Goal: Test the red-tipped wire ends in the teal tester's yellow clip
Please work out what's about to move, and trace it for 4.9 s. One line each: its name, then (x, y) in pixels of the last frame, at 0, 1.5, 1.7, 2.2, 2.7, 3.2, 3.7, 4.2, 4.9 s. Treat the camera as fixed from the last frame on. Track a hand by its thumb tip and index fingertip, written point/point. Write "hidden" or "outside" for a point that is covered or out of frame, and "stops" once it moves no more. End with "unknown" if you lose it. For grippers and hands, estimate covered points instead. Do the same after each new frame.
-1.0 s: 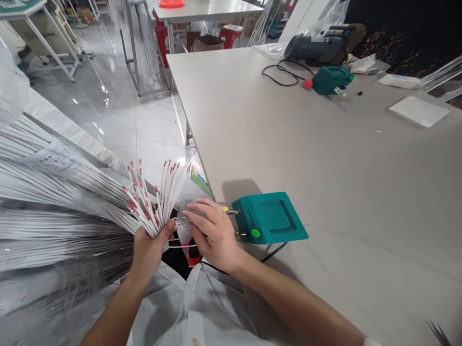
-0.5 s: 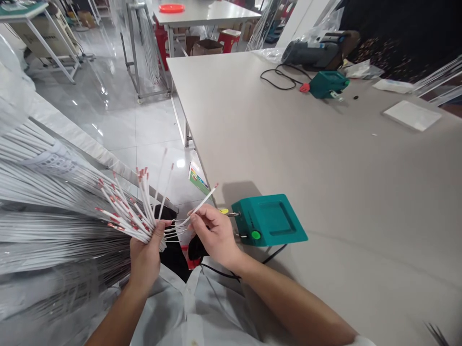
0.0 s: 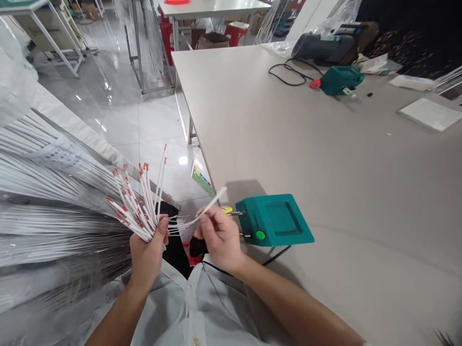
right hand: (202, 216)/(197, 217) (189, 223)/(187, 229) (195, 218)/(190, 222) (184, 225)/(183, 231) (189, 223)/(187, 231) (188, 229)/(181, 227) (190, 230)/(185, 229) (192, 227)/(186, 227) (190, 230)/(186, 229)

